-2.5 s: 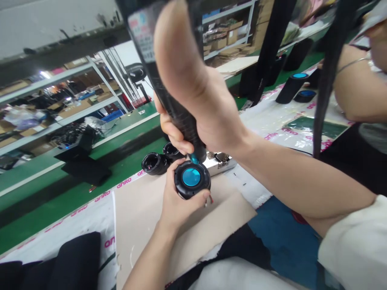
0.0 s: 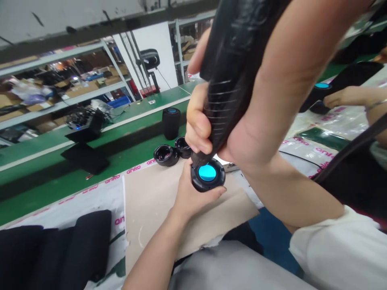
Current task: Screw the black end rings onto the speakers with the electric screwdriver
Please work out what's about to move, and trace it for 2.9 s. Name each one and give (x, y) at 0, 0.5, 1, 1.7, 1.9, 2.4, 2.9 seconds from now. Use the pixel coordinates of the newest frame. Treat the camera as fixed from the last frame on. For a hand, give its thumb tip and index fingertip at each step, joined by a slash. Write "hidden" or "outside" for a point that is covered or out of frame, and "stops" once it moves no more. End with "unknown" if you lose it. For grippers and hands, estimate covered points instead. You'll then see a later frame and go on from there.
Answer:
black electric screwdriver: hidden (195, 65) (243, 75) (285, 103) (279, 108) (275, 108) (309, 96)
left hand: (224, 187)/(200, 155) (226, 187)/(200, 155) (223, 186)/(192, 154) (226, 190)/(201, 158) stops

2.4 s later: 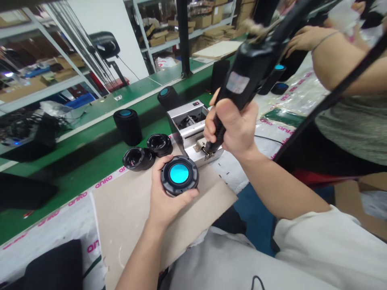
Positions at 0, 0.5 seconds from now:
black electric screwdriver: (235, 93) (266, 74)
right hand: (220, 92)/(220, 106) (245, 84)/(233, 103)

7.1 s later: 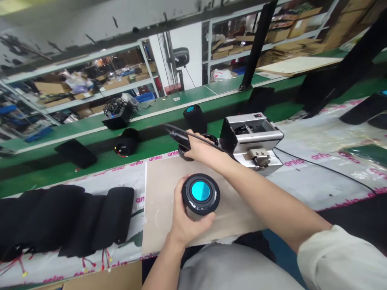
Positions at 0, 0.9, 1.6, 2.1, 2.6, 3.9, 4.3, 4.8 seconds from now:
black electric screwdriver: (189, 141) (193, 170) (228, 163) (225, 171) (222, 179) (216, 180) (214, 182) (215, 183)
black speaker with blue disc: (201, 197) (181, 203) (189, 200) stops
black end ring: (185, 151) (182, 188) (198, 181) (197, 190) (196, 198) (192, 197) stops
left hand: (213, 212)/(184, 178) (195, 221)/(163, 181) (205, 220)/(169, 177) (208, 221)/(172, 177) (196, 232)/(187, 181) (211, 221)/(172, 179) (211, 218)/(175, 180) (220, 232)/(179, 176)
right hand: (183, 150)/(186, 139) (196, 200)/(177, 166) (202, 202)/(201, 157) unknown

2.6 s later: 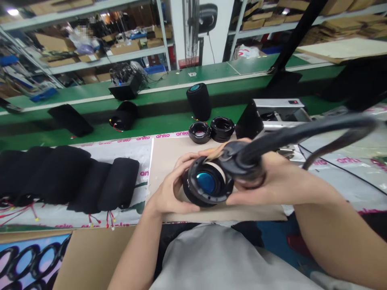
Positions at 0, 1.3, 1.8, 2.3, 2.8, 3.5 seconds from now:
black electric screwdriver: (244, 165) (235, 166) (229, 168) (231, 169) (300, 160) outside
black speaker with blue disc: (203, 185) (202, 184) (201, 183) (202, 183) (201, 187) (260, 174)
black end ring: (209, 180) (205, 179) (202, 179) (203, 180) (203, 183) (266, 171)
left hand: (203, 213)/(199, 162) (220, 205)/(184, 158) (220, 203)/(186, 160) (228, 217)/(192, 156) (219, 205)/(199, 162) (284, 194)/(252, 151)
right hand: (221, 198)/(205, 155) (213, 199)/(213, 150) (214, 194)/(212, 162) (211, 195)/(212, 157) unknown

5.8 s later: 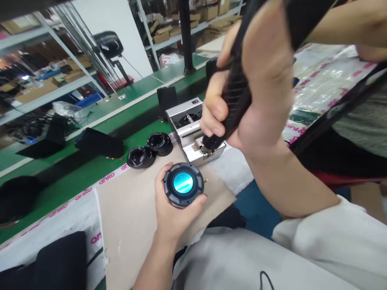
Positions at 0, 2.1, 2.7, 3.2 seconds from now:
black electric screwdriver: (248, 68) hidden (211, 102) hidden

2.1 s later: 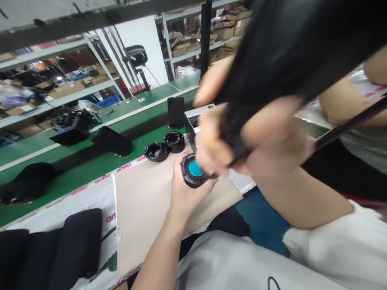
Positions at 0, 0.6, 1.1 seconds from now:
black electric screwdriver: hidden (231, 104) (210, 74)

